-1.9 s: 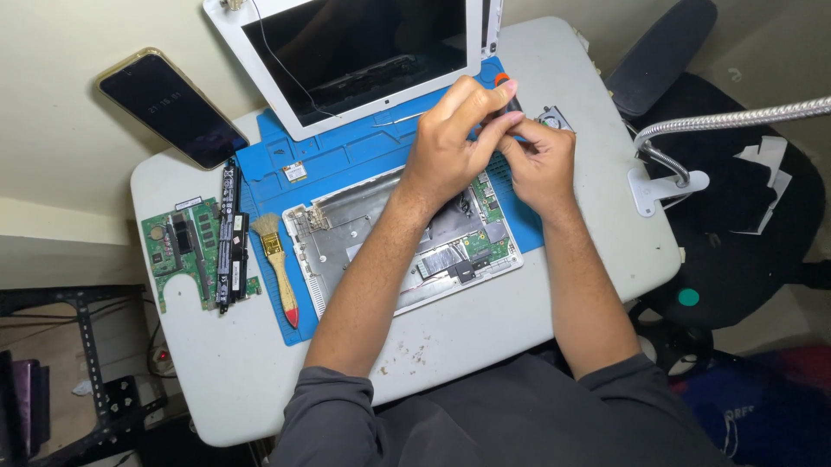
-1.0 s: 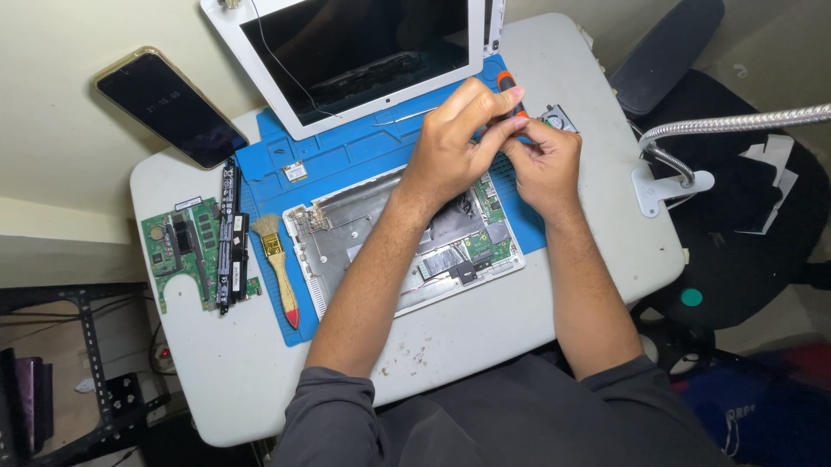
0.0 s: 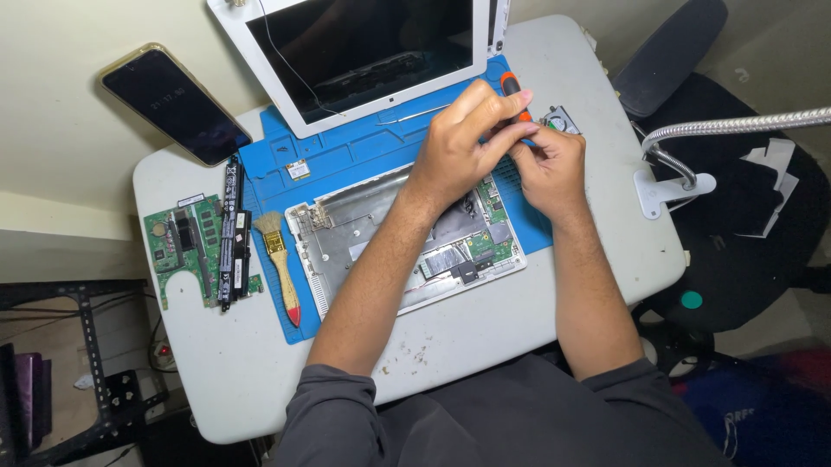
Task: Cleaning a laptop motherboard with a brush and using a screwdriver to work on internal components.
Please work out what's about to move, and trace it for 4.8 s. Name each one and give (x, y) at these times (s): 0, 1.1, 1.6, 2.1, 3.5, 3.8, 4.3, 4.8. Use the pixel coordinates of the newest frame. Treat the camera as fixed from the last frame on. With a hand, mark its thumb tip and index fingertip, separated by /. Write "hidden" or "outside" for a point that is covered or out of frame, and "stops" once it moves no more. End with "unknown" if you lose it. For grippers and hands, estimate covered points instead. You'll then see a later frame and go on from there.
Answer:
blue-capped precision screwdriver: hidden hidden hidden (478, 104) (343, 242) (352, 244) (357, 248) (360, 248)
left hand: (532, 128)/(529, 96) (524, 127)/(536, 101) (532, 130)/(540, 116) (500, 104)/(463, 61) (335, 233)/(278, 247) (347, 236)/(284, 251) (358, 243)/(290, 263) (361, 241)/(292, 263)
right hand: (509, 134)/(500, 139) (508, 139)/(510, 133) (514, 137)/(510, 139) (515, 140)/(505, 125) (509, 215)/(503, 216) (503, 218)/(495, 217) stops

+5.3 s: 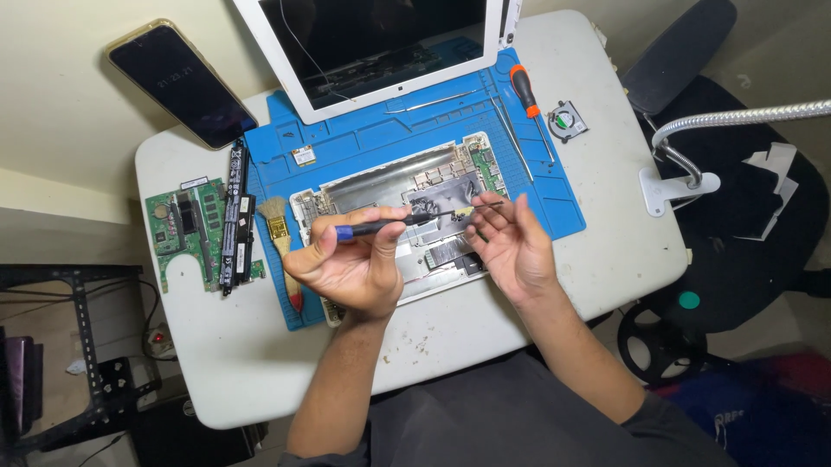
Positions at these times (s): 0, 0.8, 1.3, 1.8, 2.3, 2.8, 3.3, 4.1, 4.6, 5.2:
blue-capped precision screwdriver: (387, 226) (502, 131) (508, 135) (513, 143) hidden hidden hidden hidden hidden (427, 162)
left hand: (399, 223)/(327, 231) (521, 138)/(508, 107) (522, 142)/(514, 115) (529, 150)/(524, 125) (541, 161)/(553, 153) (547, 162)/(546, 169) (543, 160)/(544, 167) (545, 168)/(552, 174) (540, 163)/(537, 165) (421, 150)/(379, 126)
right hand: (526, 195)/(486, 193) (495, 185)/(518, 177) (498, 184)/(521, 182) (499, 184)/(522, 184) (514, 187)/(512, 171) (515, 170)/(524, 165) (515, 176)/(511, 170) (526, 169)/(519, 170) (521, 166)/(516, 174) (489, 199)/(487, 189)

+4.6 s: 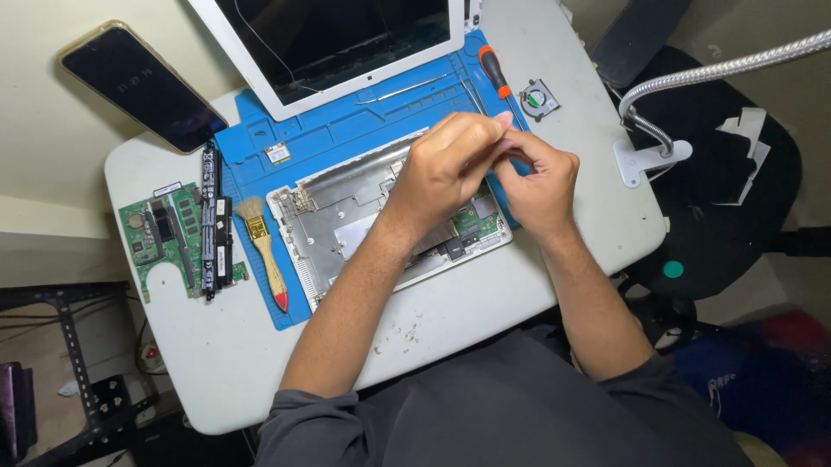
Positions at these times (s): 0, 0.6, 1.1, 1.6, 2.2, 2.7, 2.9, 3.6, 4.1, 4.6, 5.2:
blue-capped precision screwdriver: hidden (399, 147) (375, 175) (312, 204) (345, 233) (352, 232) (356, 236) (497, 155) hidden hidden hidden
thin metal rod tool: hidden (469, 180) (451, 203) (445, 204) (465, 216) (468, 214) (470, 216) hidden hidden hidden hidden
left hand: (510, 138)/(508, 140) (392, 134)/(347, 113) (368, 163)/(323, 144) (295, 199)/(245, 200) (334, 232)/(273, 240) (344, 230)/(283, 242) (353, 233)/(285, 247) (515, 161)/(504, 145) (528, 166)/(515, 162) (534, 171)/(520, 168) (537, 174)/(522, 169)
right hand: (495, 145)/(490, 153) (466, 180)/(463, 170) (465, 184)/(457, 185) (503, 197)/(507, 186) (495, 211)/(501, 201) (496, 208)/(505, 202) (492, 211)/(504, 202) (494, 212)/(510, 184) (497, 208)/(513, 192) stops

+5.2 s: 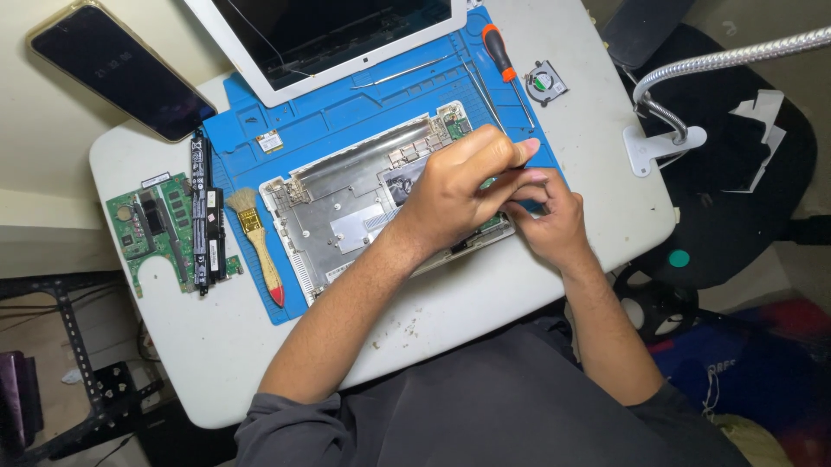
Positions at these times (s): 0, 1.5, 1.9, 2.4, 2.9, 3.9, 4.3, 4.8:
left hand: (541, 170)/(525, 165) (529, 189)/(552, 196) (539, 196)/(558, 200) (545, 194)/(559, 189) (546, 192)/(560, 203) (533, 195)/(550, 208) (550, 205)/(558, 208) (541, 199)/(551, 201)
right hand: (504, 203)/(520, 187) (537, 193)/(528, 200) (533, 198)/(522, 205) (534, 190)/(545, 195) (531, 188)/(521, 208) (537, 189)/(537, 211) (535, 186)/(536, 202) (516, 193)/(524, 197)

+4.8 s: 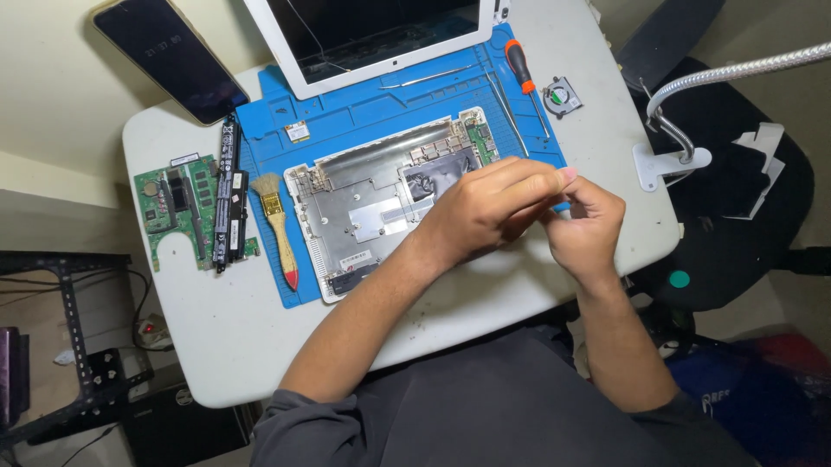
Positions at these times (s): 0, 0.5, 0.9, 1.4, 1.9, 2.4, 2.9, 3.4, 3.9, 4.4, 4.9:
blue-capped precision screwdriver: hidden (514, 147) (495, 165) (488, 162) (495, 171) (494, 170) (491, 157) stops
black laptop battery: (229, 195) (229, 195) (229, 195) (220, 166) (211, 91) (216, 102) (267, 128) (323, 113) (396, 160) (423, 92) (411, 75)
left hand: (558, 190)/(569, 192) (407, 188)/(385, 164) (255, 208)/(241, 205) (240, 187)/(213, 175) (211, 121)/(203, 77) (217, 130)/(209, 86) (275, 155)/(273, 104) (311, 140)/(317, 101) (388, 183)/(391, 154) (376, 125)/(377, 90) (393, 104)/(381, 73)
right hand: (530, 193)/(537, 197) (524, 181)/(529, 166) (512, 187)/(521, 179) (509, 179)/(518, 183) (514, 198)/(517, 203) (519, 201)/(522, 206) (482, 191)/(490, 169) (445, 216)/(458, 188) (412, 160)/(416, 135) (474, 85)/(475, 55) (492, 115)/(504, 92)

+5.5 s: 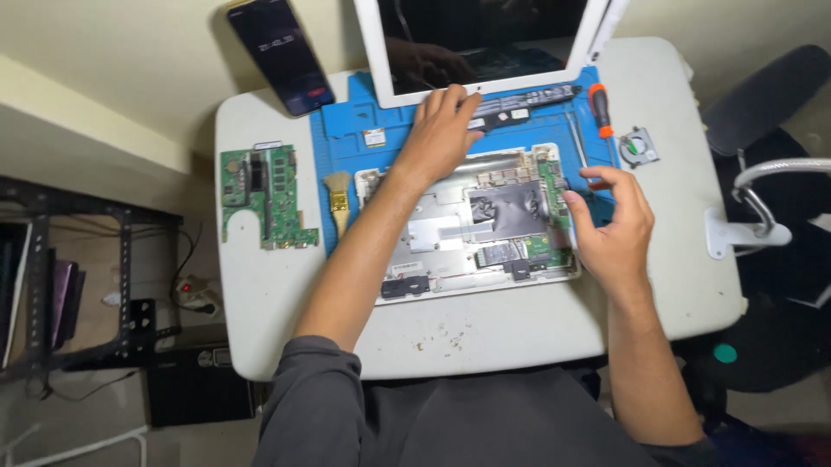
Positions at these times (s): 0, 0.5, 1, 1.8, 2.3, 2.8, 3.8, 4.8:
open white laptop chassis: (465, 226) (465, 226) (465, 226) (462, 221) (447, 209) (445, 207) (451, 211) (451, 211)
wooden brush with red tip: (340, 210) (340, 210) (351, 211) (323, 223) stops
left hand: (479, 134)/(480, 99) (436, 172)/(433, 129) (354, 240)/(334, 215) (368, 243)/(351, 223) (373, 240)/(346, 214) (448, 268)/(397, 233) (339, 262)/(322, 240) (305, 210)/(255, 209)
right hand: (568, 190)/(585, 173) (566, 200)/(574, 184) (589, 225)/(596, 213) (547, 236)/(560, 214) (536, 227)/(541, 212) (460, 280)/(500, 222) (451, 286)/(455, 222) (444, 296)/(441, 250)

